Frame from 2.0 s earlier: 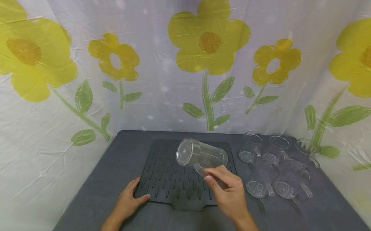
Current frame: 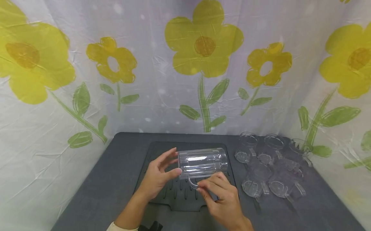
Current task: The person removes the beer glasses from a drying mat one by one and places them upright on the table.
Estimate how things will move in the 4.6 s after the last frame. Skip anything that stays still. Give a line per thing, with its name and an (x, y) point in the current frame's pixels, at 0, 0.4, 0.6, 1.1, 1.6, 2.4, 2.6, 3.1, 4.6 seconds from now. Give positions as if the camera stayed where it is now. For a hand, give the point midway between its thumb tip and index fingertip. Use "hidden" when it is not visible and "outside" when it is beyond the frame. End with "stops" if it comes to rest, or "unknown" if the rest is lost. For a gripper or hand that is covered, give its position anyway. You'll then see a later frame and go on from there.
clear beer glass with handle: (202, 163) (202, 167) (200, 165) (204, 165) (203, 164) (201, 164) (201, 164) (223, 156) (312, 147)
left hand: (175, 159) (178, 164) (177, 165) (181, 168) (186, 173) (192, 177) (191, 174) (171, 169) (140, 178)
right hand: (195, 187) (198, 188) (214, 180) (213, 181) (212, 177) (201, 181) (202, 181) (229, 175) (327, 166)

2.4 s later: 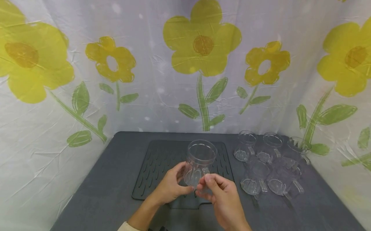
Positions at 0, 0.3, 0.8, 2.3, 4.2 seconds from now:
clear beer glass with handle: (199, 162) (200, 162) (221, 154) (309, 145) hidden
left hand: (191, 175) (190, 172) (170, 167) (139, 177) unknown
right hand: (199, 178) (201, 179) (227, 172) (323, 163) unknown

